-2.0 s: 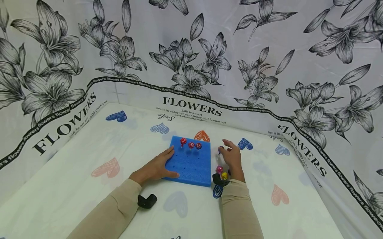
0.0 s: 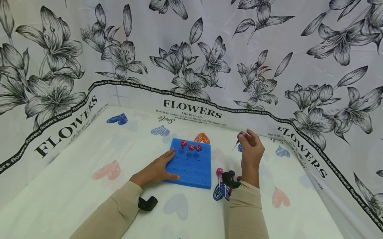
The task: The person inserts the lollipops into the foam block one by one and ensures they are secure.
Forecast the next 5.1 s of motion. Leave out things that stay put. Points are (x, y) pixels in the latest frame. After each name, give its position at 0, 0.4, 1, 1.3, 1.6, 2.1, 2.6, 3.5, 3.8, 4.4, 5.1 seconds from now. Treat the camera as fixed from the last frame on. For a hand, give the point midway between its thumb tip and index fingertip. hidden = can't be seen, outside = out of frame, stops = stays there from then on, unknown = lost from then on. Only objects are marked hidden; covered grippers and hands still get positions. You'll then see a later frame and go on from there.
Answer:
purple lollipop: (241, 135) (252, 131) (255, 126) (249, 126) (245, 126) (224, 127) (199, 131) (180, 146) (179, 148) (177, 150) (177, 150)
right hand: (240, 132) (249, 129) (252, 125) (246, 125) (243, 126) (221, 127) (195, 131) (175, 145) (174, 146) (172, 150) (183, 141)

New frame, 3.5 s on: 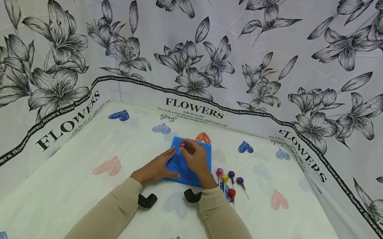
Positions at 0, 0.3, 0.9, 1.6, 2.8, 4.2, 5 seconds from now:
purple lollipop: (240, 181) (240, 181) (240, 181) (240, 181) (240, 181) (242, 179) (257, 156)
right hand: (177, 144) (176, 145) (174, 148) (185, 140) (242, 144) (237, 174) (254, 156)

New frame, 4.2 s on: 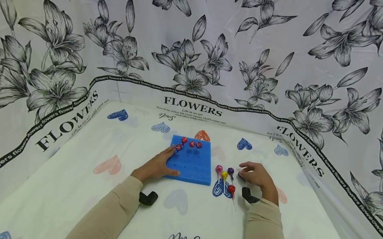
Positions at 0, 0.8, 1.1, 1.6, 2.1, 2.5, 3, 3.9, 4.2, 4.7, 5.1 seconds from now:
purple lollipop: (241, 176) (255, 153) (259, 149) (264, 145) (259, 143) (243, 138) (217, 134) (197, 140) (194, 142) (191, 145) (191, 146)
right hand: (236, 171) (252, 153) (258, 150) (263, 148) (258, 145) (242, 139) (215, 135) (193, 140) (191, 142) (187, 146) (187, 147)

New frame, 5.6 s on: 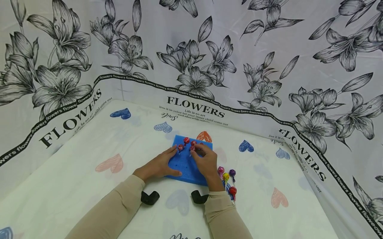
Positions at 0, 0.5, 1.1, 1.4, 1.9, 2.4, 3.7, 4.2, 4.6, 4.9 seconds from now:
purple lollipop: (232, 173) (232, 173) (232, 173) (232, 173) (232, 173) (232, 173) (232, 173) (233, 171) (240, 163) (245, 158)
right hand: (188, 148) (189, 148) (203, 139) (216, 139) (238, 142) (253, 145) (229, 166) (227, 169) (235, 162) (240, 157)

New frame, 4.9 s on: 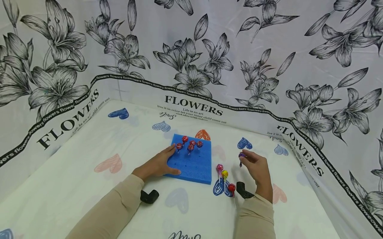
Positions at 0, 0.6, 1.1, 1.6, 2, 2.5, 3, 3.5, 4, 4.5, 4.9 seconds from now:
purple lollipop: (242, 155) (257, 146) (271, 146) (262, 143) (246, 138) (230, 136) (215, 140) (208, 145) (206, 147) (205, 147) (204, 149)
right hand: (238, 155) (253, 147) (269, 147) (260, 145) (243, 139) (226, 136) (211, 140) (203, 144) (201, 146) (200, 148) (199, 149)

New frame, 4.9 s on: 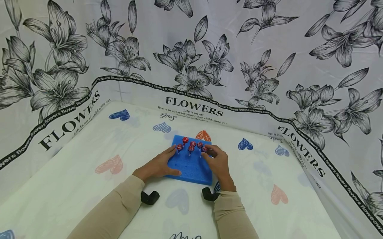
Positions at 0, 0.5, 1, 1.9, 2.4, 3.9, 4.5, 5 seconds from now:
pink lollipop: (220, 169) (220, 169) (220, 169) (220, 169) (221, 167) (263, 140) (276, 141) (267, 142)
right hand: (199, 150) (198, 151) (216, 144) (218, 158) (215, 164) (259, 139) (274, 141) (265, 141)

